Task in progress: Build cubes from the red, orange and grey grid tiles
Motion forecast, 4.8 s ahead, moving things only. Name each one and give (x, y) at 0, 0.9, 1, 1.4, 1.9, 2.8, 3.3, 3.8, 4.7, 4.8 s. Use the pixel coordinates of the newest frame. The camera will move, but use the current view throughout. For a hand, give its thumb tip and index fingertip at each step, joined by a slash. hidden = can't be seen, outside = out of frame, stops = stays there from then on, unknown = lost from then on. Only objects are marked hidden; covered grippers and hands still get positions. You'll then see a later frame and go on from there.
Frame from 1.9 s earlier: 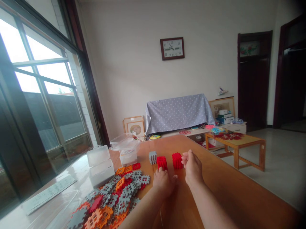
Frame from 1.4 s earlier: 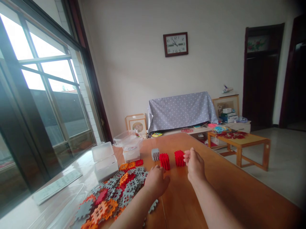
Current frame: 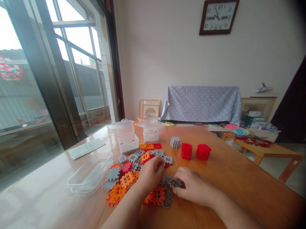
grey grid tile: (175, 183) (181, 178) (181, 178) (182, 177) (181, 177) (182, 177) (182, 177) (182, 177) (182, 177) hidden
grey grid tile: (164, 181) (164, 177) (164, 177) (163, 177) (163, 170) (168, 175) (167, 172) (171, 162) (182, 173) (182, 175)
left hand: (162, 168)/(164, 167) (162, 183)/(169, 177) (164, 184)/(168, 176) (165, 184)/(164, 177) (165, 174)/(166, 168) (165, 172)/(164, 177) (166, 175)/(164, 178) (168, 158)/(167, 165) (172, 163)/(169, 163) (171, 163)/(168, 163)
right hand: (177, 189)/(176, 184) (186, 185)/(180, 175) (185, 184)/(182, 176) (185, 182)/(186, 175) (181, 177)/(181, 168) (181, 168)/(179, 166) (181, 167)/(179, 166) (180, 170)/(177, 158) (186, 179)/(181, 168) (187, 181)/(181, 170)

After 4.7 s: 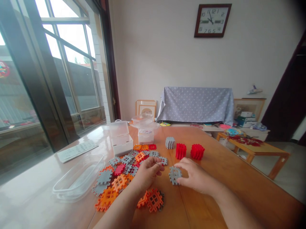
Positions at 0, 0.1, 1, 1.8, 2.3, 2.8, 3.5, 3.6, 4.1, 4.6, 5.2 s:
grey grid tile: (161, 202) (161, 202) (161, 202) (161, 202) (161, 202) (158, 180) (161, 178) (161, 178) (167, 165) (166, 168) (178, 168)
orange grid tile: (154, 200) (154, 200) (154, 200) (154, 200) (154, 200) (155, 173) (154, 175) (153, 175) (151, 178) stops
left hand: (164, 165)/(162, 164) (164, 164)/(161, 164) (162, 163)/(160, 164) (161, 164)/(159, 165) (157, 168)/(158, 165) (157, 167)/(158, 167) (158, 168)/(159, 170) (156, 168)/(158, 170) (163, 164)/(161, 165) (165, 167)/(162, 168) (162, 161)/(158, 159)
right hand: (179, 180)/(174, 169) (180, 182)/(174, 172) (179, 187)/(176, 177) (178, 183)/(174, 168) (162, 227)/(158, 189) (163, 176)/(167, 185) (165, 171)/(167, 179) (165, 171)/(168, 180) (174, 160)/(173, 168) (172, 178)/(168, 156) (180, 171)/(179, 158)

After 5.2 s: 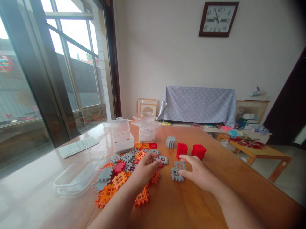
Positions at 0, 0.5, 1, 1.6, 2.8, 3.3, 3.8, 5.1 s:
grey grid tile: (179, 168) (176, 173) (177, 173) (176, 174) (176, 174) (176, 174) (176, 174) hidden
grey grid tile: hidden hidden hidden (146, 162) (168, 168) (171, 195) (172, 193) (177, 172)
left hand: (163, 160)/(159, 158) (162, 161)/(159, 160) (162, 161)/(160, 161) (146, 166)/(145, 160) (168, 177)/(165, 153) (173, 186)/(170, 176) (173, 206)/(169, 188) (159, 160)/(156, 159)
right hand: (181, 171)/(180, 157) (178, 179)/(176, 164) (181, 181)/(176, 166) (174, 171)/(173, 165) (174, 167)/(169, 163) (178, 162)/(175, 162) (179, 160)/(176, 162) (181, 177)/(177, 162)

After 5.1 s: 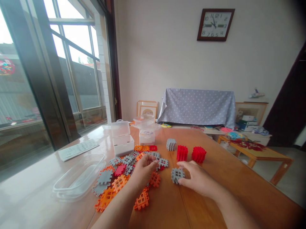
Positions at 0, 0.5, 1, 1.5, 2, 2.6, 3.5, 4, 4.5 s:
grey grid tile: hidden hidden hidden hidden (166, 170) (168, 167) (178, 170) (178, 175) (177, 176)
left hand: (160, 162)/(156, 162) (157, 161)/(153, 160) (145, 171)/(148, 165) (141, 172)/(146, 163) (162, 180)/(169, 164) (165, 167)/(161, 164) (160, 162)/(157, 158) (157, 161)/(154, 158) (151, 163)/(150, 160)
right hand: (181, 180)/(178, 165) (181, 181)/(177, 167) (177, 175)/(175, 167) (174, 176)/(172, 168) (173, 171)/(171, 160) (174, 170)/(172, 163) (181, 174)/(178, 160) (181, 180)/(178, 164) (179, 178)/(178, 161)

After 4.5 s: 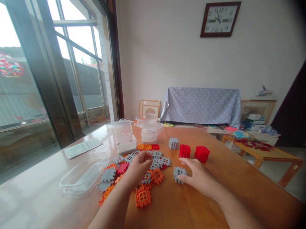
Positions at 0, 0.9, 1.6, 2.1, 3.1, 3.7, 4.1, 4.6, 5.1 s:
grey grid tile: hidden (154, 161) (168, 169) (175, 167) (180, 173) (180, 174) (180, 174) (180, 174) hidden
grey grid tile: hidden hidden hidden hidden hidden hidden (153, 167) (167, 164) (176, 167)
left hand: (153, 162)/(153, 159) (151, 153)/(155, 157) (165, 163)/(167, 164) (168, 167)/(167, 166) (155, 157)/(154, 157) (149, 174)/(157, 165) (152, 167)/(153, 168) (166, 168)/(163, 166) (171, 169)/(167, 166)
right hand: (181, 177)/(180, 160) (178, 170)/(176, 159) (174, 177)/(170, 160) (180, 173)/(176, 158) (184, 178)/(180, 164) (181, 170)/(179, 161) (181, 170)/(179, 162) (177, 173)/(174, 158) (181, 174)/(176, 159)

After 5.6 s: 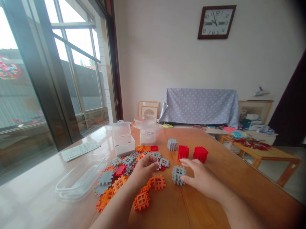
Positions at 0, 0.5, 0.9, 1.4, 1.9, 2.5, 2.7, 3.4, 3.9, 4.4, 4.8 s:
grey grid tile: hidden hidden hidden hidden (171, 164) (172, 167) (173, 168) (181, 169) (179, 173) stops
left hand: (160, 164)/(157, 163) (161, 190)/(163, 178) (148, 167)/(151, 160) (153, 169)/(154, 171) (164, 163)/(164, 166) (169, 168)/(165, 169) (170, 171)/(165, 169) (169, 168)/(170, 168) (172, 172)/(173, 169) stops
right hand: (184, 176)/(181, 161) (183, 168)/(181, 158) (184, 164)/(182, 157) (182, 165)/(180, 158) (180, 167)/(176, 158) (178, 170)/(176, 156) (174, 176)/(173, 159) (184, 173)/(179, 161) (184, 179)/(180, 161) (186, 179)/(179, 162) (193, 170)/(187, 166)

